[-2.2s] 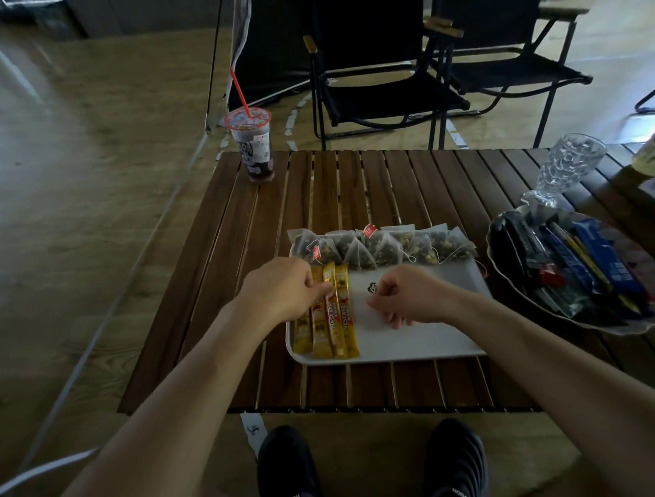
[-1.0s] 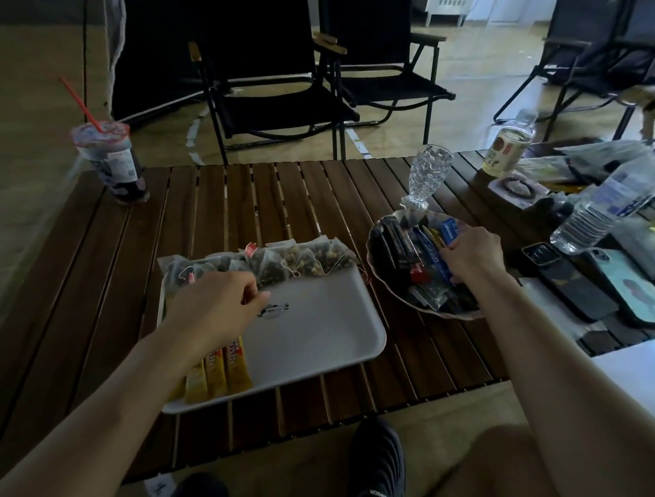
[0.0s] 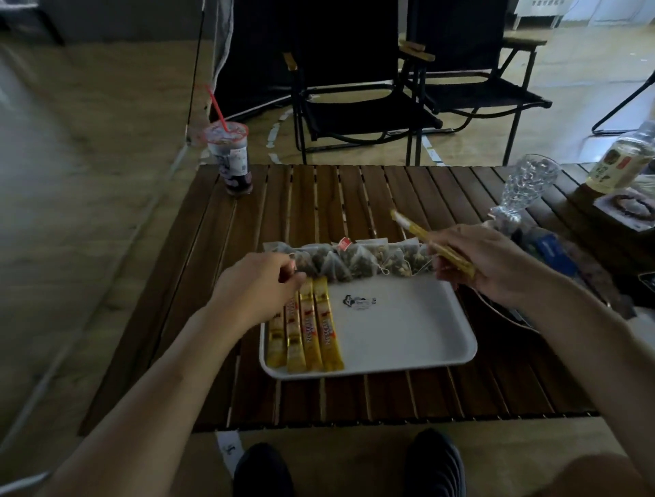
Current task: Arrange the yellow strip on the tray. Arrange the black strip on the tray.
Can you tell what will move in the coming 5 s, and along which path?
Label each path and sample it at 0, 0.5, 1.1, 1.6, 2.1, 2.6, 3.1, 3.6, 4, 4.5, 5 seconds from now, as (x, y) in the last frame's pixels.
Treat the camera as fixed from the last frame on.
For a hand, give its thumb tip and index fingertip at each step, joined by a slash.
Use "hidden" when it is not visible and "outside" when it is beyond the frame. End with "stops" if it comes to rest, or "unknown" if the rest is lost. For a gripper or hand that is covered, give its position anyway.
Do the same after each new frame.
yellow stick packet: (434, 244) (305, 304) (275, 322) (288, 322) (291, 327) stops
black stick packet: hidden hidden hidden hidden hidden hidden (498, 246) (502, 215) (368, 307) (329, 323) (329, 327)
left hand: (306, 272)/(296, 283) (268, 285)/(254, 292) (279, 298)/(254, 312) (287, 303)/(258, 314) (295, 278)/(274, 290) (334, 269)/(317, 282) (341, 276)/(323, 287) (327, 271)/(312, 284) (297, 273)/(283, 287) (298, 303)/(271, 313) (297, 305)/(272, 314)
right hand: (430, 237)/(425, 245) (310, 303)/(313, 306) (272, 310)/(287, 327) (308, 324)/(322, 340) (329, 307)/(349, 329) (464, 261)/(472, 274) (494, 260)/(504, 256) (500, 228)/(494, 240) (374, 306)/(376, 320) (326, 319)/(337, 340) (325, 321)/(340, 339)

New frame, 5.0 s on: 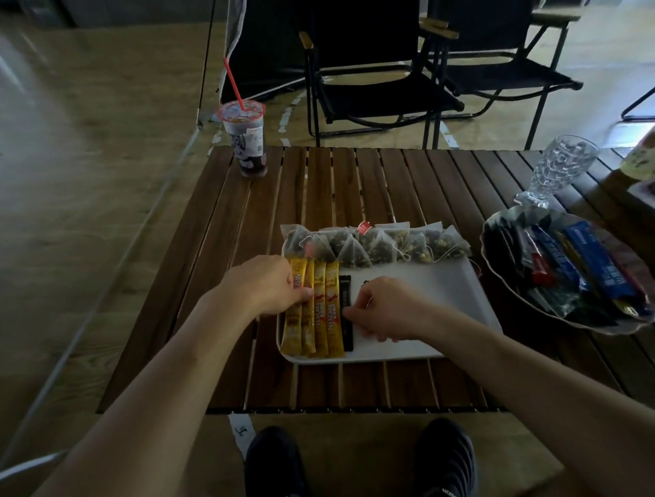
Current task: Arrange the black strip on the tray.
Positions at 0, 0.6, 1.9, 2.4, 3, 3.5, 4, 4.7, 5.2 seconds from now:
black stick packet: hidden hidden (412, 270) (354, 315) stops
black stick packet: hidden hidden hidden hidden hidden hidden hidden (463, 237) (366, 305)
black stick packet: hidden hidden hidden hidden hidden hidden hidden (472, 231) (384, 294)
left hand: (313, 289)/(288, 298) (348, 268)/(333, 277) (330, 260)/(316, 272) (318, 259)/(304, 276) (323, 263)/(308, 279) (357, 266)/(341, 278) (360, 267)/(345, 280) (335, 265)/(321, 274) (322, 263)/(307, 277)
right hand: (342, 306)/(358, 325) (512, 239)/(533, 244) (411, 283)/(410, 292) (355, 318)/(371, 330) (343, 298)/(365, 316) (484, 245)/(490, 257) (504, 252)/(525, 257) (459, 235)/(459, 239) (363, 305)/(378, 312)

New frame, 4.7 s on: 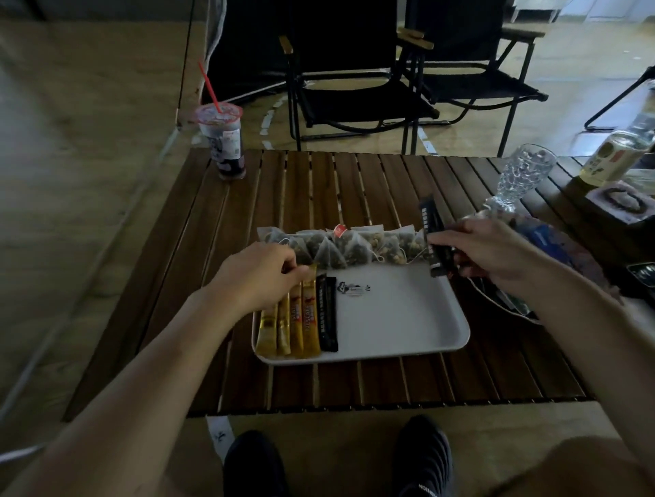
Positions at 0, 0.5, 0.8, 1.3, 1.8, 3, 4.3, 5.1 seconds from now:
black stick packet: (431, 239) (342, 305) (340, 312) stops
black stick packet: (441, 234) (360, 294) (364, 301) (380, 285) (356, 309) (344, 311) stops
black stick packet: hidden hidden hidden hidden hidden (469, 238) (459, 242) (354, 312)
black stick packet: hidden hidden hidden hidden hidden hidden (474, 259) (376, 324)
left hand: (311, 266)/(298, 276) (298, 264)/(284, 279) (298, 265)/(283, 278) (302, 267)/(286, 281) (299, 269)/(284, 280) (321, 272)/(306, 284) (313, 271)/(299, 282) (303, 268)/(289, 282)
right hand: (429, 237)/(430, 241) (339, 305)/(354, 312) (334, 304)/(356, 317) (372, 287)/(371, 294) (354, 303)/(360, 315) (447, 237)/(460, 236) (462, 247)/(453, 256) (356, 315)/(363, 322)

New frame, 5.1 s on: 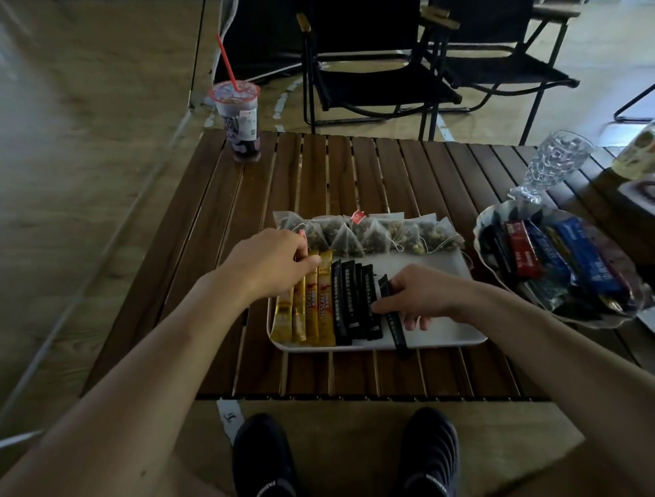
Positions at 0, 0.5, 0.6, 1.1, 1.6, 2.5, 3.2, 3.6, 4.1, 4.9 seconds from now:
black stick packet: (393, 315) (400, 292) (392, 292) (377, 301) stops
black stick packet: hidden hidden hidden hidden hidden (496, 251) (498, 256) (509, 227) (363, 280) (339, 298)
black stick packet: hidden hidden hidden hidden hidden hidden (512, 266) (524, 226) (378, 278) (388, 283)
left hand: (321, 254)/(305, 268) (322, 256)/(307, 267) (322, 256)/(307, 268) (319, 255)/(303, 267) (318, 255)/(302, 268) (351, 258)/(335, 272) (342, 263)/(328, 276) (337, 260)/(322, 271) (323, 258)/(304, 272) (334, 272)/(311, 280)
right hand: (373, 305)/(380, 312) (396, 279)/(390, 282) (389, 279)/(387, 287) (370, 286)/(380, 301) (368, 291)/(373, 296) (503, 255)/(511, 258) (498, 266)/(520, 264) (502, 232)/(509, 226) (360, 281)/(363, 286) (383, 284)/(386, 294)

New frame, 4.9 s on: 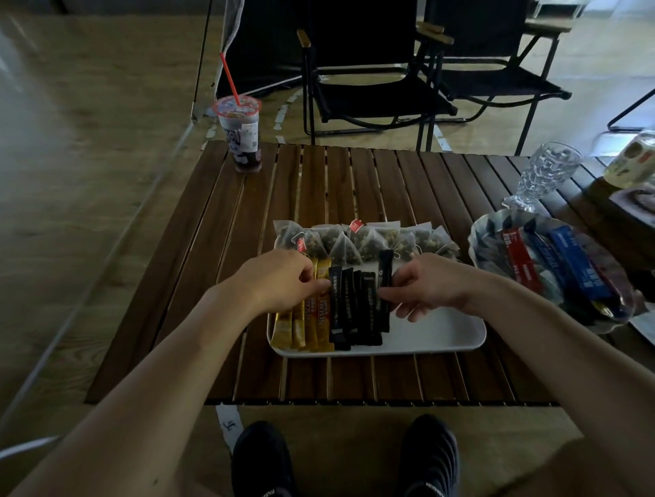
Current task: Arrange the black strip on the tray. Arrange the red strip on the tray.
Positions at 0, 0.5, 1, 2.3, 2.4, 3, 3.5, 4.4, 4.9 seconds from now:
black stick packet: (385, 290) (355, 303) stops
red stick packet: (521, 261) (521, 261) (521, 261) (523, 260) (521, 262) (404, 293) (383, 303) (378, 305) (377, 305)
left hand: (332, 280)/(310, 287) (339, 288)/(311, 292) (341, 289)/(311, 292) (369, 263)/(352, 276) (366, 261)/(349, 275) (338, 254)/(322, 270) (333, 253)/(317, 268) (332, 254)/(316, 269) (324, 251)/(309, 267)
right hand: (380, 291)/(383, 301) (360, 296)/(375, 311) (363, 294)/(373, 310) (514, 252)/(529, 259) (513, 251)/(528, 262) (402, 294)/(401, 299) (383, 312)/(386, 292) (364, 291)/(371, 303) (377, 292)/(389, 303)

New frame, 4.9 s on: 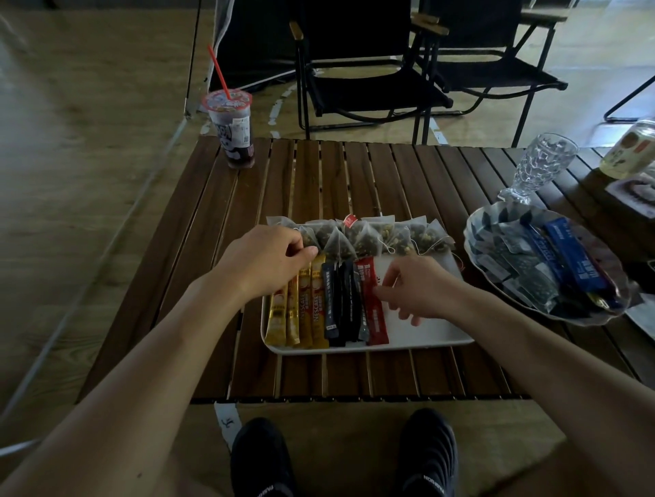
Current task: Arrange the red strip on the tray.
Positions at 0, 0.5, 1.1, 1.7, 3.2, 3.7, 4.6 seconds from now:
pinkish-red stick packet: (603, 261) (603, 261) (603, 261) (603, 261) (580, 231) (445, 222) (374, 300)
left hand: (318, 247)/(302, 263) (296, 266)/(269, 279) (307, 279)/(276, 287) (312, 255)/(289, 275) (364, 248)/(352, 259) (338, 246)/(325, 259) (326, 241)/(314, 253)
right hand: (372, 287)/(384, 298) (367, 292)/(380, 304) (359, 295)/(373, 314) (372, 289)/(383, 306) (571, 246)/(588, 237) (421, 225)/(423, 233) (371, 285)/(385, 304)

